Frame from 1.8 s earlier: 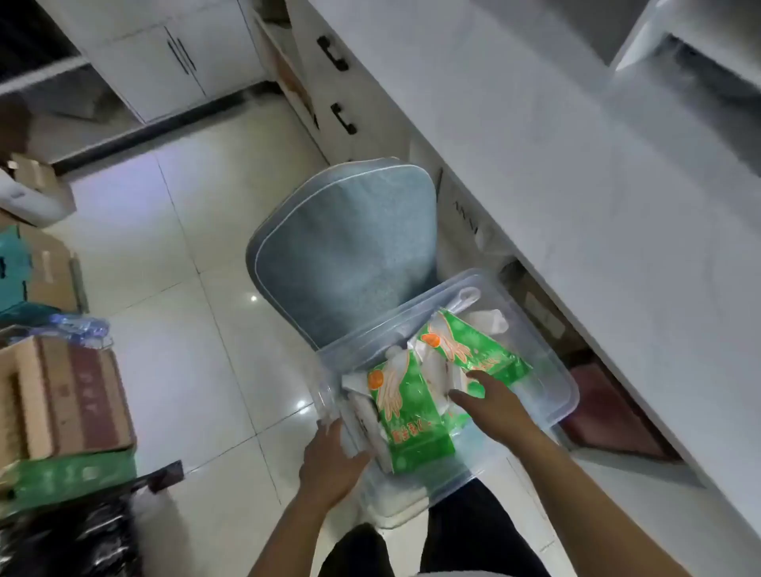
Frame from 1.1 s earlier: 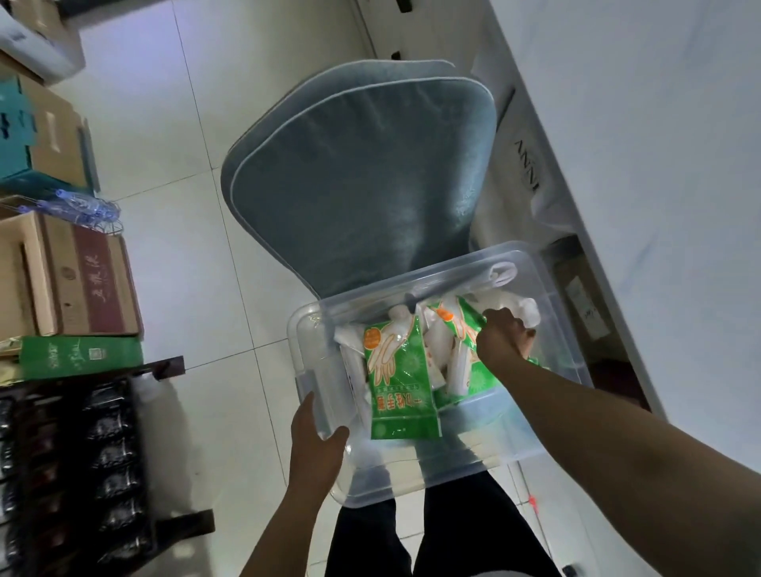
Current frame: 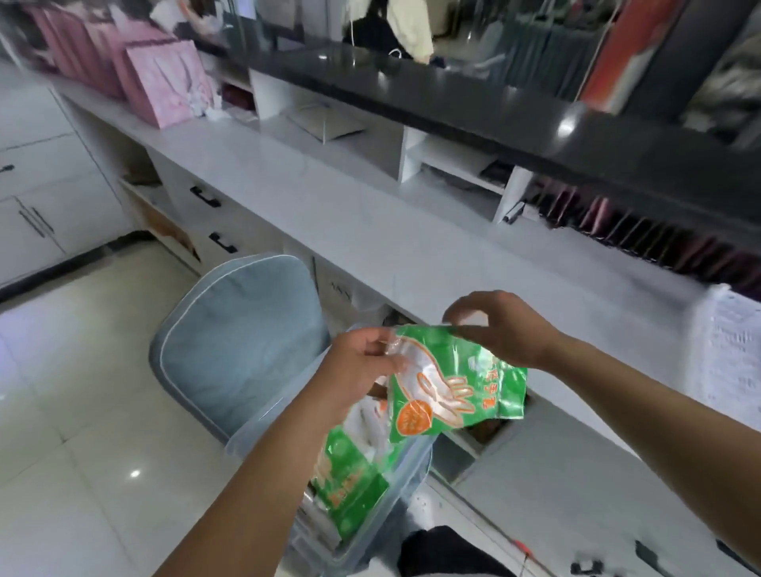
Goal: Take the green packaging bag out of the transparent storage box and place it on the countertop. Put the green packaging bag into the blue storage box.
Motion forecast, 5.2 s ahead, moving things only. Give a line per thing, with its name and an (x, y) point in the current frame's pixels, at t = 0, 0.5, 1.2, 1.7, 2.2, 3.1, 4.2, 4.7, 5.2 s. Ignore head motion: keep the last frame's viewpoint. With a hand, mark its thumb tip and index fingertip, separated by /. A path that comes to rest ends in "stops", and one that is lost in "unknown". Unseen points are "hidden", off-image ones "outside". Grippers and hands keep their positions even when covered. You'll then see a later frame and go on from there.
green glove packet with small sticker: (454, 378) (505, 286) (521, 315) (514, 318) (520, 321) (520, 321) (520, 321) hidden hidden
green glove packet: (348, 478) (348, 478) (348, 478) (348, 478) (348, 478) (345, 492) (410, 297) (518, 318) (513, 319)
left hand: (408, 365)/(409, 346) (483, 287)/(472, 276) (522, 322)/(503, 290) (526, 331)/(506, 303) (369, 366)/(349, 356) (340, 464)/(347, 455) (394, 293)/(395, 275) (511, 293)/(506, 283) (515, 288)/(502, 268)
right hand: (455, 329)/(447, 319) (544, 316)/(535, 312) (527, 309)/(529, 286) (527, 311)/(528, 287) (435, 336)/(425, 323) (430, 467)/(419, 446) (468, 314)/(472, 285) (554, 323)/(556, 296) (545, 299)/(552, 283)

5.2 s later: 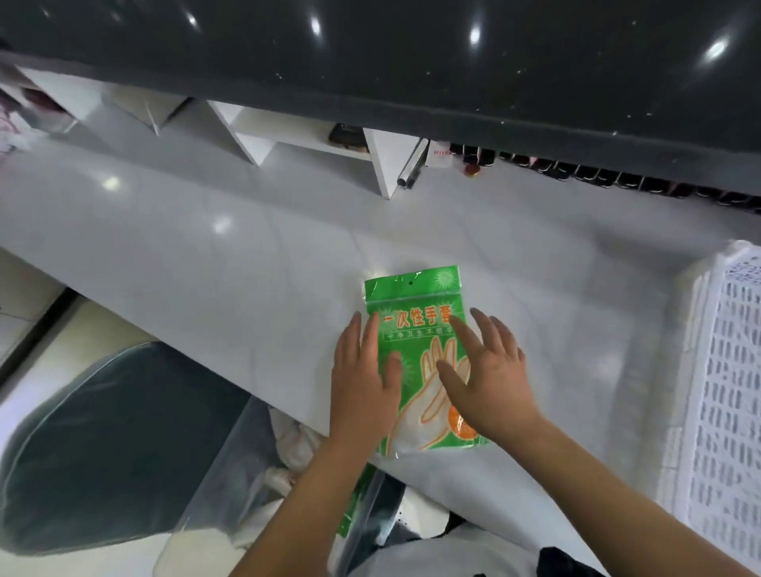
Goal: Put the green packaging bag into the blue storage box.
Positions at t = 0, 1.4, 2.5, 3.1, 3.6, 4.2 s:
green glove packet: (422, 359) (433, 502) hidden hidden outside outside
left hand: (392, 350)/(374, 312) (404, 492)/(409, 436) unknown
right hand: (437, 359)/(454, 313) (494, 515)/(505, 478) unknown

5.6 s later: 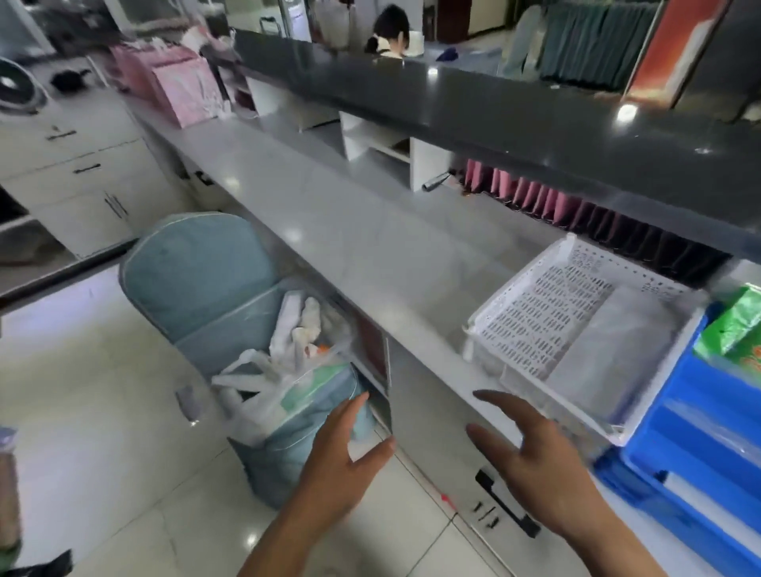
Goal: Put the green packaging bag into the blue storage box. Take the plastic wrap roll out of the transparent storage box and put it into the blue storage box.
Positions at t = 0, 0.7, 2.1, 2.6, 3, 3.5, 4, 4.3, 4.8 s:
thick printed plastic wrap roll: hidden (202, 336) (287, 330) (233, 310) (207, 334) (191, 349) (176, 349) (155, 358) (169, 362)
slim printed plastic wrap roll: hidden (270, 362) (270, 362) (270, 362) (270, 362) (273, 366) (268, 360) (244, 344) (236, 363)
left hand: (387, 442)/(367, 396) (184, 425)/(173, 406) (200, 368)/(183, 369) (240, 314)/(237, 317) (214, 340)/(211, 343) (198, 359)/(196, 364) (182, 355)/(175, 362) (162, 360)/(156, 359) (177, 362)/(183, 354)
right hand: (459, 426)/(462, 390) (240, 382)/(249, 361) (286, 351)/(299, 350) (235, 327)/(238, 317) (265, 345)/(280, 345) (268, 369)/(277, 365) (261, 368)/(271, 359) (236, 349)/(246, 341) (225, 368)/(238, 352)

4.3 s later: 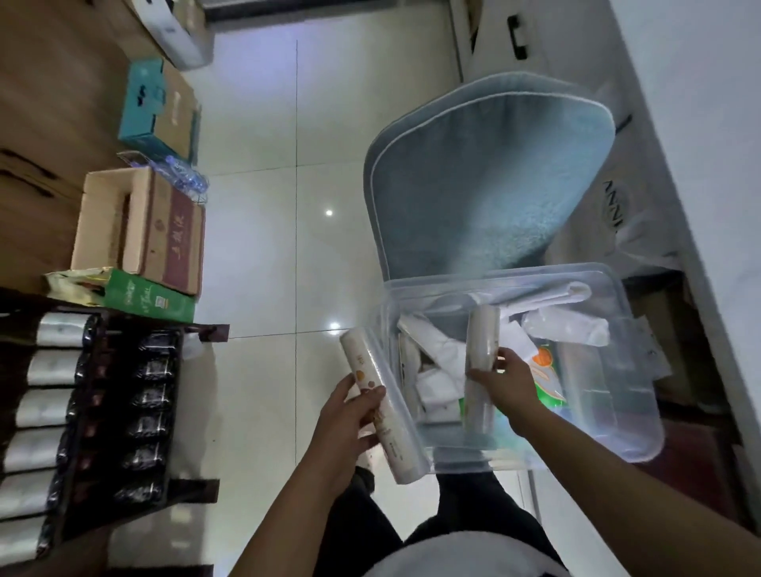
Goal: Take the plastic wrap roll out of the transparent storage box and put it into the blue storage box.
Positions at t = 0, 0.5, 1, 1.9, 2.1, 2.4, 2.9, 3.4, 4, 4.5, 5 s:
thick printed plastic wrap roll: (384, 406) (417, 498) outside hidden hidden hidden hidden hidden hidden hidden hidden
slim printed plastic wrap roll: (480, 370) outside hidden hidden hidden outside outside hidden hidden hidden hidden
left hand: (386, 392)/(375, 370) (421, 467)/(429, 439) outside unknown
right hand: (467, 374)/(481, 359) outside/(545, 576) unknown

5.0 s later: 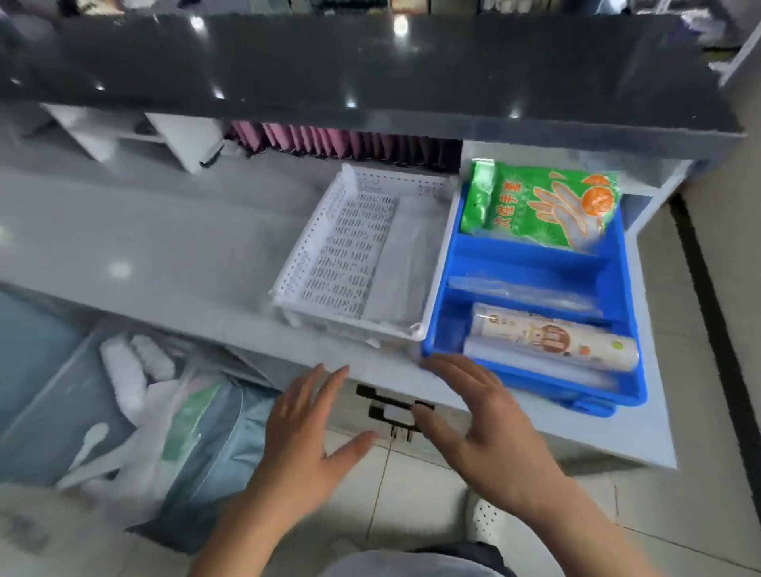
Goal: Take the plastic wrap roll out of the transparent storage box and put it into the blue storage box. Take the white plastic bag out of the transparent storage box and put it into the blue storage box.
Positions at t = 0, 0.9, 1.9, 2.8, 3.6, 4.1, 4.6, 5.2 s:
long folded white plastic bag bundle: (101, 466) (101, 466) (101, 466) (130, 455) (115, 389) (164, 403) (120, 378) outside
crumpled white plastic bag bundle: (153, 357) (153, 357) (153, 357) (153, 357) (153, 357) (164, 349) (78, 394) outside
left hand: (383, 429)/(352, 359) outside (104, 471)/(107, 462) (126, 436)/(139, 434) (84, 366)/(87, 362) (157, 345)/(153, 342) (48, 404)/(42, 400) outside
right hand: (423, 406)/(424, 359) (50, 446)/(55, 424) (149, 425)/(174, 429) (154, 419)/(166, 418) (121, 380)/(113, 376) (165, 395)/(166, 396) (125, 372)/(116, 368) outside

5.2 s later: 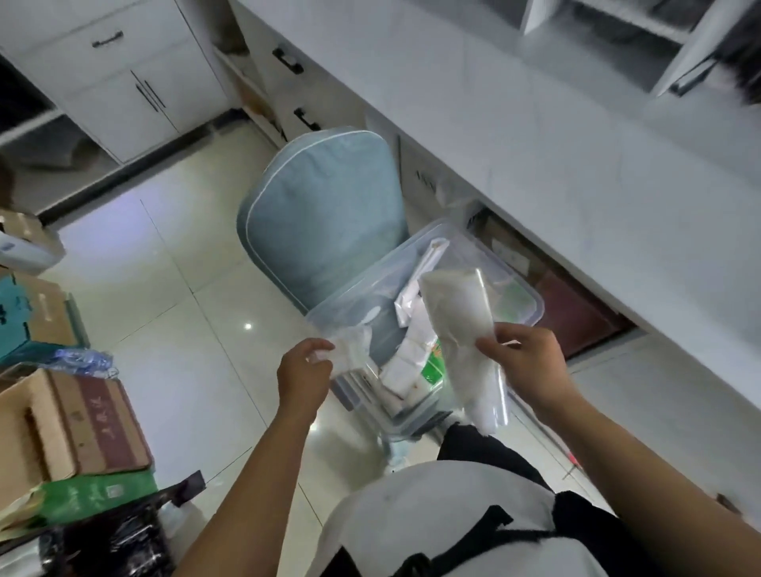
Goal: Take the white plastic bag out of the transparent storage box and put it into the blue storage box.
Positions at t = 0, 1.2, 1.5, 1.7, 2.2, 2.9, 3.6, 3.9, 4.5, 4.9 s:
long folded white plastic bag bundle: (466, 345) (626, 379) (748, 334) outside outside outside outside outside outside outside
crumpled white plastic bag bundle: (347, 349) (616, 352) (728, 319) outside outside outside outside outside outside outside
left hand: (325, 366)/(336, 350) (637, 238)/(673, 238) outside/(722, 180) outside outside outside outside outside outside outside
right hand: (479, 341)/(472, 334) (641, 351)/(613, 324) (732, 338)/(705, 302) outside outside outside outside outside outside outside

